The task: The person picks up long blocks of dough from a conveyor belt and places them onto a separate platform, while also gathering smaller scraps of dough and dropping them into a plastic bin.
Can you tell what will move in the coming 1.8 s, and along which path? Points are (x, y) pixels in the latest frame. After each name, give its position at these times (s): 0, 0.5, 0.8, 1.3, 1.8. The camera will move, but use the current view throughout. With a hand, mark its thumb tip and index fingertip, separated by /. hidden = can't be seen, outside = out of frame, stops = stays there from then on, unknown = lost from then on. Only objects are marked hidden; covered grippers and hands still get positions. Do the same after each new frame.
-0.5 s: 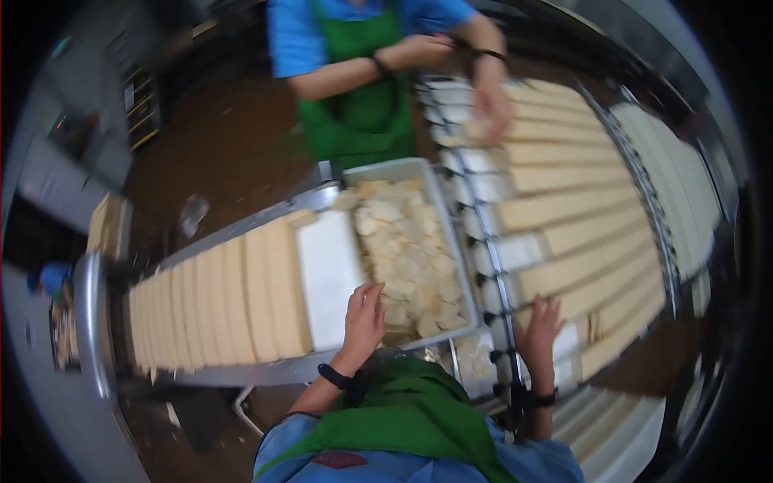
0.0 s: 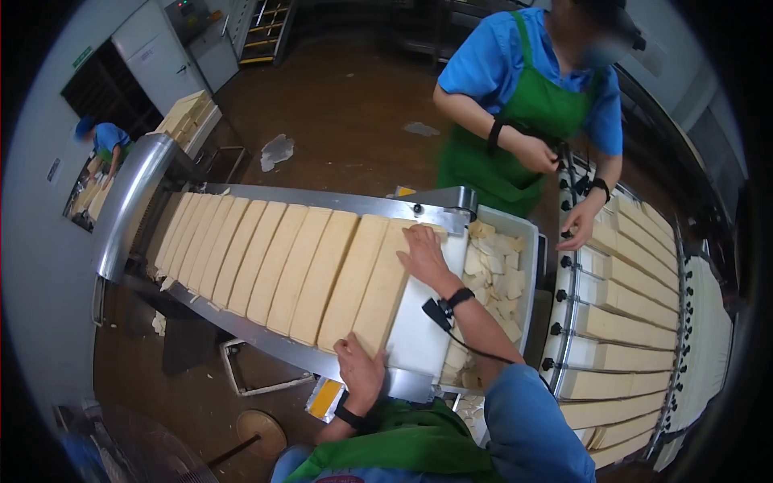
long pale dough block: (385, 287) (394, 291) (422, 310) (561, 381) (567, 455)
left hand: (383, 354)/(351, 334) (398, 350)/(366, 329) (410, 355)/(376, 318) (484, 379)/(502, 354) (525, 469)/(548, 443)
right hand: (401, 253)/(407, 231) (407, 253)/(416, 233) (449, 267)/(455, 242) (578, 379)/(595, 378) (588, 431)/(586, 438)

